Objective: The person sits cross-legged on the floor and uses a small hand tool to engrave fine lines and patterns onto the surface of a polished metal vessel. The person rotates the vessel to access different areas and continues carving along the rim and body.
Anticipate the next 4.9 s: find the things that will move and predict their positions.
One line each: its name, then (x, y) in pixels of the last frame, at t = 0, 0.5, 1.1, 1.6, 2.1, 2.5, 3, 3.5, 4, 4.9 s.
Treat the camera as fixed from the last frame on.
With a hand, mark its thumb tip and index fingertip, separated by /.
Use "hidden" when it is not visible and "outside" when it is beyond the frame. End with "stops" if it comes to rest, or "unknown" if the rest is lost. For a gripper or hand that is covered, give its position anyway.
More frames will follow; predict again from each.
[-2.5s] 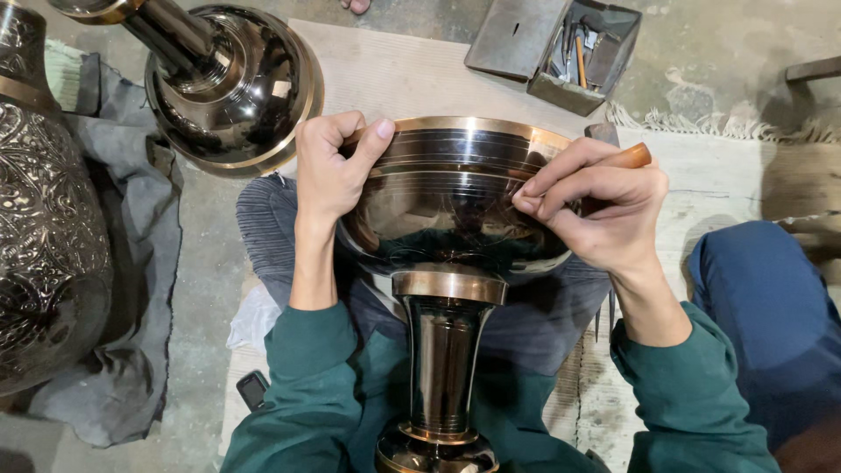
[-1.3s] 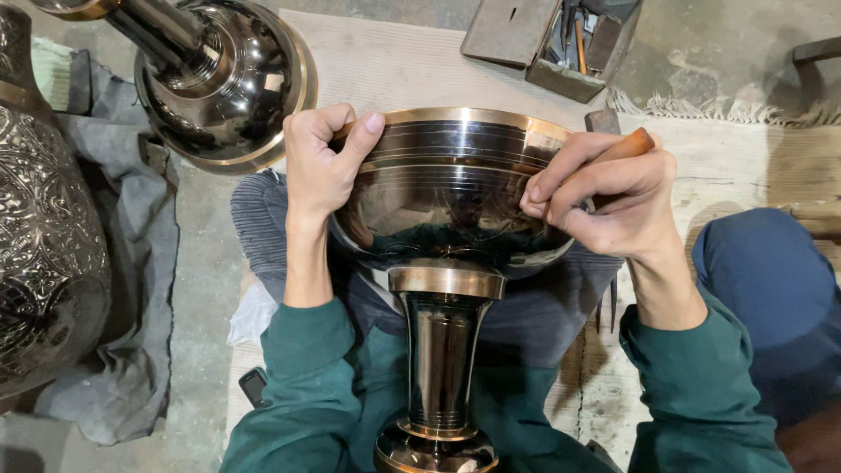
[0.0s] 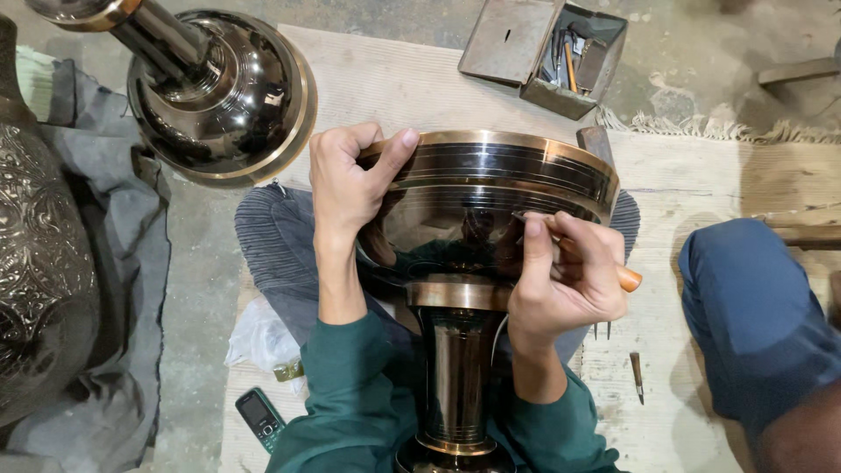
engraving tool with orange handle: (581, 250) (577, 252) (574, 257) (568, 260) (559, 266) (555, 267) (554, 268) (546, 269) (695, 252) (650, 207)
left hand: (415, 130)/(367, 174) (415, 130)/(368, 177) (415, 131)/(367, 175) (413, 131)/(367, 178) (412, 133)/(367, 177) (413, 131)/(368, 176) (415, 130)/(370, 174) (414, 130)/(370, 173) (395, 134)/(372, 164) (449, 364)/(459, 335)
right hand: (536, 218)/(556, 217) (530, 216)/(538, 228) (526, 218)/(530, 234) (522, 220)/(527, 236) (513, 225)/(519, 243) (509, 227)/(514, 246) (507, 230)/(510, 247) (499, 231)/(500, 250) (670, 235)/(686, 239) (631, 194)/(622, 186)

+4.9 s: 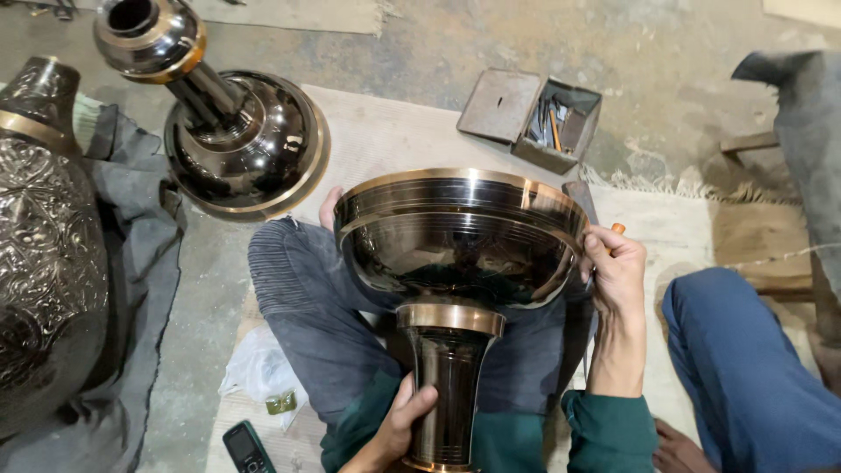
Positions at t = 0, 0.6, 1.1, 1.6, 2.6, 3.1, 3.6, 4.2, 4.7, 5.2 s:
engraving tool with orange handle: (602, 244) (603, 212) (613, 198) (626, 214) (528, 216) (526, 212) (522, 213) stops
left hand: (428, 387)/(439, 365) (425, 399)/(475, 391) (447, 404)/(476, 378) (449, 397)/(474, 369) (450, 399)/(465, 375) (446, 391)/(466, 373) (446, 392)/(466, 376) (442, 395)/(465, 382) stops
right hand: (585, 233)/(578, 227) (551, 200)/(560, 193) (572, 191)/(576, 184) (587, 198)/(592, 185) (479, 222)/(482, 208) (482, 221)/(482, 210) (475, 221)/(476, 216) (472, 223)/(470, 221) (470, 226)/(464, 225) (478, 232)/(471, 230)

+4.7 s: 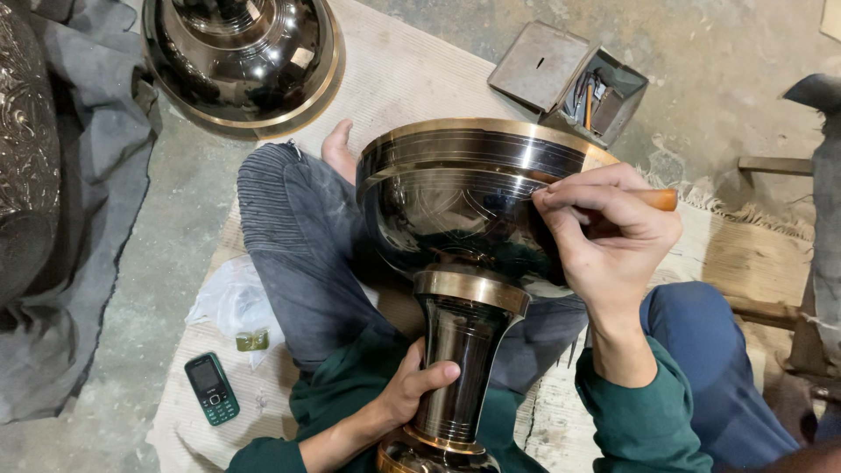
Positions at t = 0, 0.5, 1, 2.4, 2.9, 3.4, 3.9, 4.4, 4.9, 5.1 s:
engraving tool with orange handle: (610, 201) (610, 204) (609, 206) (609, 215) (609, 224) (609, 231) (604, 235) (604, 236) (643, 256) (621, 261)
right hand: (549, 200)/(549, 197) (552, 208)/(551, 204) (545, 210)/(550, 213) (559, 227)/(555, 228) (559, 237)/(560, 239) (560, 241)/(561, 246) (559, 245)/(558, 251) (564, 248)/(562, 252) (608, 237)/(630, 238) (582, 237)/(602, 242)

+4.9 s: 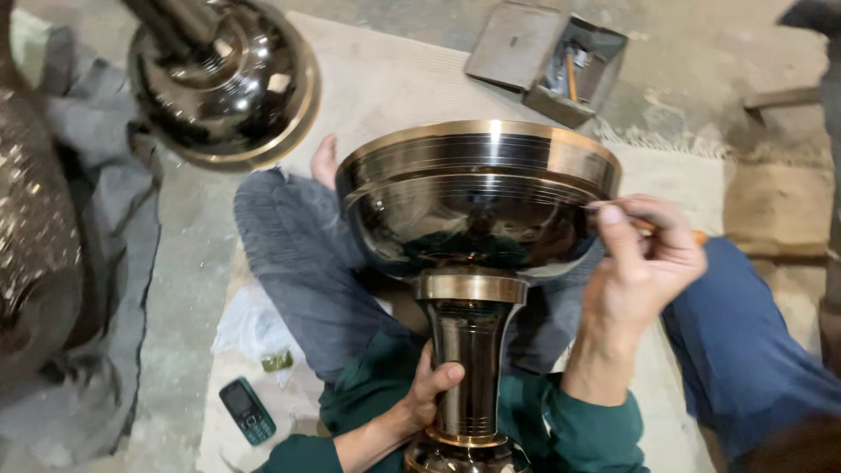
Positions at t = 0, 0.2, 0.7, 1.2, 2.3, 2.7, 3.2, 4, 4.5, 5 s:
engraving tool with orange handle: (644, 225) (622, 233) (626, 236) (631, 239) (618, 255) (615, 262) (608, 267) (588, 277) (582, 278) (578, 280)
right hand: (604, 209)/(626, 208) (576, 214)/(597, 216) (578, 215)/(597, 217) (581, 217)/(597, 226) (572, 229)/(586, 247) (569, 233)/(580, 253) (565, 237)/(573, 256) (548, 244)/(552, 261) (540, 245)/(546, 264) (536, 245)/(541, 264)

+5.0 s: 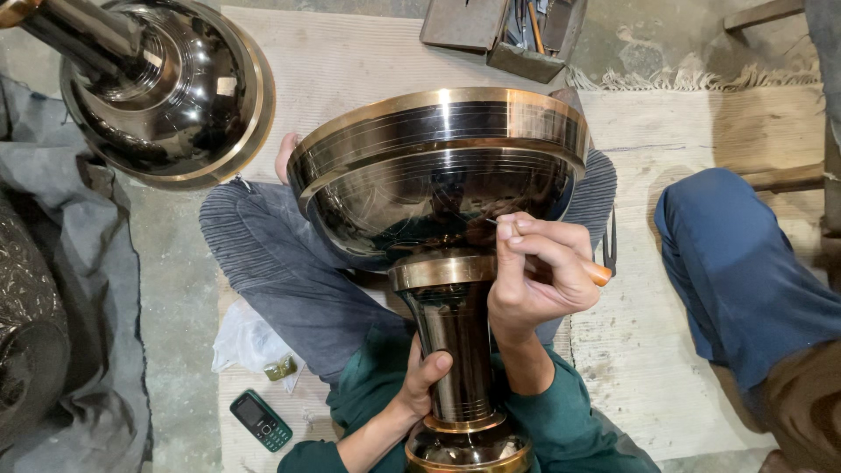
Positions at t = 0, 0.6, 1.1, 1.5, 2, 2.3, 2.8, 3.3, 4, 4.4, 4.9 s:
dark polished metal vessel with brass rim and stem: (443, 225) (445, 223) (444, 224) (442, 222) (442, 222) (442, 222) (442, 222) (442, 222) (443, 222) (447, 221) (455, 213)
engraving tool with orange handle: (552, 250) (549, 247) (564, 194) (564, 192) (559, 198) (555, 202) (547, 208) (542, 215) (538, 221) (585, 168) (592, 119)
left hand: (446, 357)/(470, 324) (444, 354)/(469, 324) (441, 353)/(467, 327) (442, 353)/(467, 324) (444, 354)/(469, 327) (444, 353)/(467, 325) (444, 353)/(467, 326) (443, 354)/(467, 328) (445, 353)/(468, 327) (442, 347)/(458, 315) (457, 333)/(482, 317)
right hand: (503, 218)/(511, 238) (500, 220)/(508, 237) (507, 170)/(525, 170) (504, 166)/(520, 169) (497, 174)/(507, 180) (499, 174)/(508, 182) (493, 182)/(500, 192) (489, 189)/(494, 198) (483, 194)/(488, 202) (530, 161)/(539, 158) (532, 143)/(543, 136)

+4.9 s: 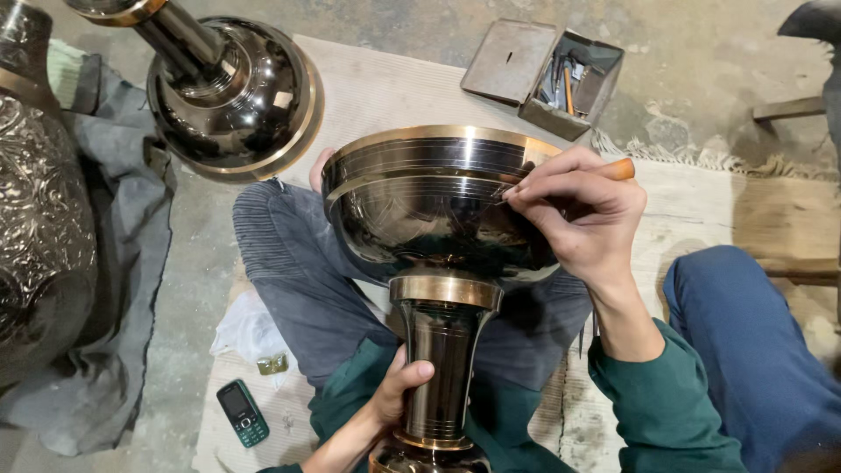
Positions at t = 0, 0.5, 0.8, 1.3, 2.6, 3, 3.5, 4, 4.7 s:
left hand: (427, 365)/(460, 355) (431, 364)/(458, 346) (432, 365)/(455, 346) (429, 362)/(453, 345) stops
right hand: (517, 196)/(526, 192) (512, 189)/(521, 189) (515, 192)/(525, 199) (520, 197)/(529, 208) (522, 198)/(531, 206) (524, 199)/(533, 210) (526, 202)/(534, 214) (528, 209)/(536, 218) (533, 210)/(539, 219)

